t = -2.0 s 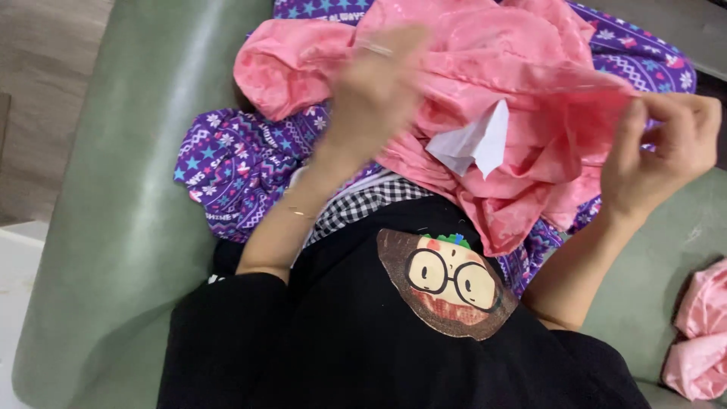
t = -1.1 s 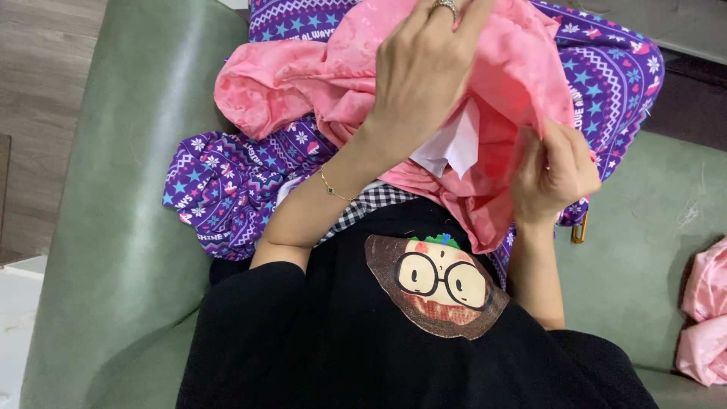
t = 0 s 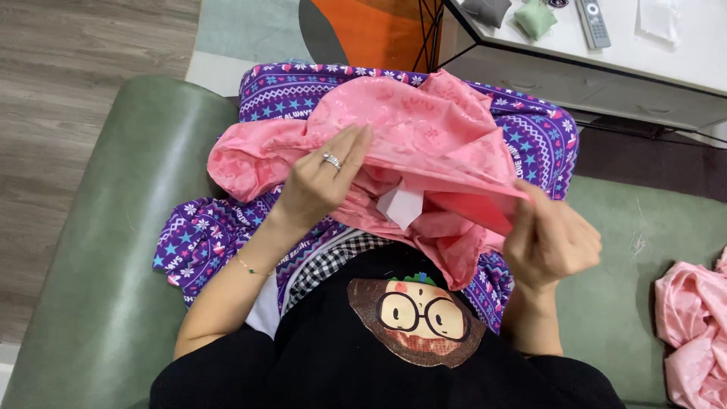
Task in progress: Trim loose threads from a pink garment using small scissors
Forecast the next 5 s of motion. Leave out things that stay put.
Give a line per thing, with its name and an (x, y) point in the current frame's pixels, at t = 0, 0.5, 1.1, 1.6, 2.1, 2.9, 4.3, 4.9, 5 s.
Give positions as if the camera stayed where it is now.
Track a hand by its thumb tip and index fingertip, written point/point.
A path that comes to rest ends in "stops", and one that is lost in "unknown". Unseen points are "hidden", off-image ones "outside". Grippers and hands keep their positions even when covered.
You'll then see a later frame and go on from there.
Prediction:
pink satin garment: (403, 153) (392, 157) (401, 157) (403, 162) (400, 167) (404, 166) (391, 155) stops
left hand: (354, 142)/(368, 131) (480, 222)/(482, 184) (419, 200)/(428, 189) (447, 218)/(455, 216) (357, 220)/(356, 222) (290, 172)/(285, 190) (355, 175)/(358, 175) (333, 178)/(332, 177) (333, 171)/(329, 177)
right hand: (530, 199)/(519, 183) (495, 207)/(495, 201) (545, 199)/(537, 187) (597, 188)/(581, 178) (605, 169)/(583, 163) (578, 150)/(568, 153) (423, 176)/(424, 180) (481, 165)/(483, 176) (480, 164)/(482, 173)

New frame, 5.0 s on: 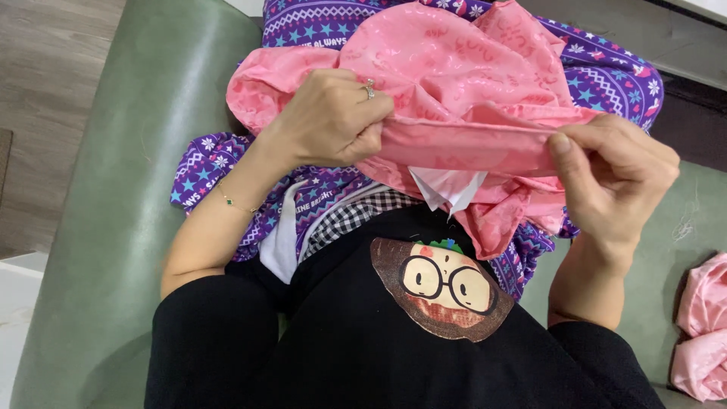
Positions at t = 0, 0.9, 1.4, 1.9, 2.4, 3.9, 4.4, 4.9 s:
pink satin garment: (437, 108) (437, 108) (438, 109) (455, 111) (457, 112) (439, 91) stops
small orange thread scissors: hidden hidden hidden (583, 237) (583, 237) (466, 181) (467, 181) (456, 184)
left hand: (370, 119)/(365, 125) (391, 107)/(391, 115) (357, 86)/(356, 109) (364, 93)/(370, 92) (372, 116)/(346, 86) (428, 168)/(424, 140) stops
right hand: (554, 129)/(552, 141) (568, 122)/(564, 132) (555, 136)/(552, 147) (465, 188)/(458, 178) (660, 182)/(665, 179) (453, 179)/(450, 165) (454, 181)/(450, 166) (449, 183)/(448, 169)

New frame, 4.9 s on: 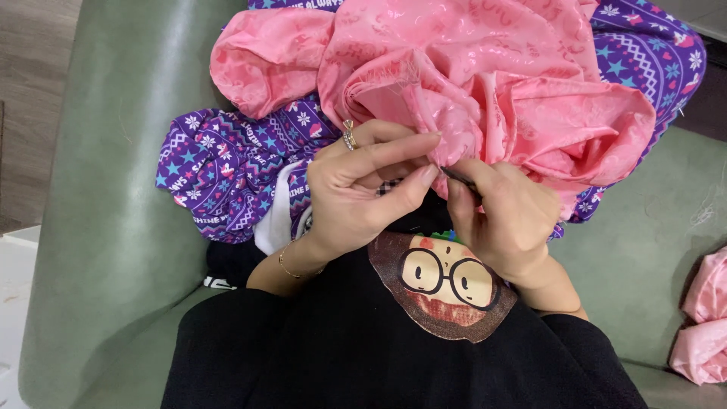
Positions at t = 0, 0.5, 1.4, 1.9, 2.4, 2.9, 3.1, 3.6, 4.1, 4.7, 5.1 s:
pink satin garment: (452, 80) (453, 80) (476, 95) (471, 91) (445, 95) (451, 97) (442, 96) (458, 79) (474, 91) (461, 98) (461, 97)
small orange thread scissors: (466, 183) (454, 174) (591, 220) (603, 238) stops
left hand: (434, 171)/(429, 140) (432, 163)/(430, 139) (378, 91)/(363, 63) (291, 61)/(266, 38) (326, 94)/(332, 68) (186, 29)/(234, 76) (150, 5)/(178, 44) (493, 147)/(490, 137) (382, 144)/(370, 144) (315, 111)/(303, 120) (316, 96)/(311, 94)
right hand: (457, 181)/(458, 163) (450, 179)/(455, 155) (695, 190)/(707, 183) (424, 148)/(431, 149) (505, 135)/(518, 147) (453, 148)/(472, 115) (490, 130)/(495, 115) (503, 144)/(508, 138) (579, 156)/(574, 156) (637, 133)/(629, 136) (678, 122)/(660, 133)

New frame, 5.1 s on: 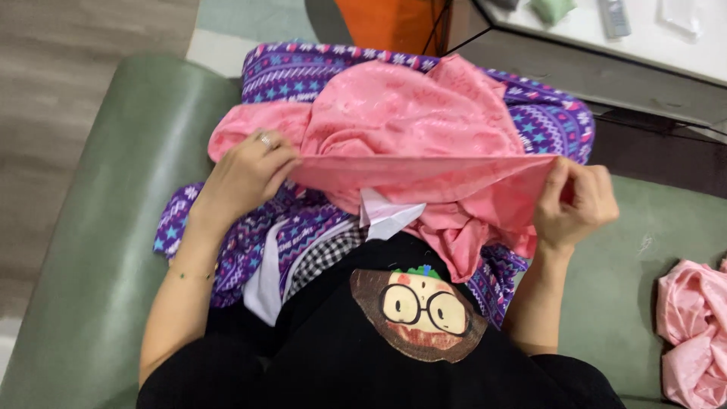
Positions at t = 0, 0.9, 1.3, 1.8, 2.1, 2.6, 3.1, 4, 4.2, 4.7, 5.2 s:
pink satin garment: (409, 153) (404, 149) (405, 150) (411, 149) (413, 145) (390, 145) (394, 143) stops
small orange thread scissors: (526, 242) (526, 242) (526, 242) (526, 242) (531, 255) (536, 268) (447, 173) (410, 207) (411, 206) stops
left hand: (298, 161)/(293, 160) (290, 144)/(285, 165) (289, 128)/(280, 154) (264, 118)/(262, 111) (275, 123)/(260, 122) (359, 191)/(339, 140) (382, 211)/(365, 156) (387, 208)/(369, 163) stops
right hand: (563, 158)/(557, 168) (566, 151)/(554, 170) (571, 152)/(556, 178) (567, 214)/(573, 221) (579, 261)/(587, 259) (618, 237)/(627, 236) (545, 225)/(577, 211) (406, 217)/(414, 188) (407, 217)/(415, 187) (410, 212)/(420, 188) (412, 209)/(419, 191)

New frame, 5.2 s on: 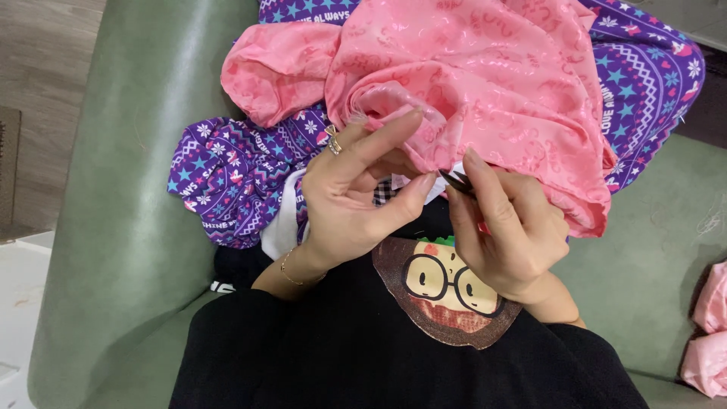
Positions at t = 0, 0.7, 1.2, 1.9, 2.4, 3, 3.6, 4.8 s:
small orange thread scissors: (467, 189) (473, 192) (478, 194) (538, 194) (507, 240) (473, 229) (522, 203) (505, 233)
left hand: (433, 178)/(412, 120) (423, 157)/(428, 132) (442, 179)/(421, 118) (443, 183)/(424, 120) (438, 181)/(425, 130) (442, 172)/(441, 150) (449, 185)/(435, 142) (457, 185)/(438, 135)
right hand: (460, 181)/(474, 161) (478, 177)/(455, 160) (460, 189)/(482, 161) (503, 169)/(531, 140) (469, 206)/(472, 197) (464, 187)/(465, 172) (475, 173)/(477, 172) (481, 185)/(485, 183)

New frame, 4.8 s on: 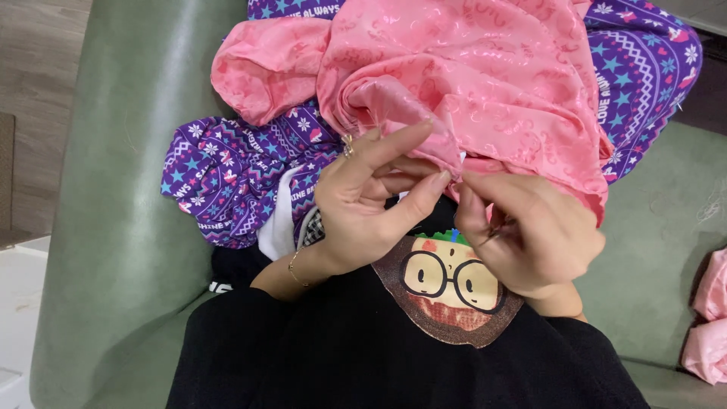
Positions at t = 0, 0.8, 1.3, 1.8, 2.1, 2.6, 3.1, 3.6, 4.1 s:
small orange thread scissors: (496, 227) (500, 206) (508, 198) (481, 201) stops
left hand: (446, 180)/(425, 130) (445, 167)/(429, 142) (442, 175)/(430, 145) (446, 179)/(442, 162) (443, 181)/(441, 158) (445, 180)/(442, 159) (447, 181)/(443, 158) (446, 183)/(437, 152) (444, 182)/(436, 153)
right hand: (471, 179)/(474, 177) (471, 161)/(470, 166) (461, 167)/(469, 170) (458, 203)/(465, 161) (456, 203)/(467, 162) (455, 202)/(466, 162) (458, 198)/(471, 166) (452, 199)/(470, 164) (450, 200)/(469, 166)

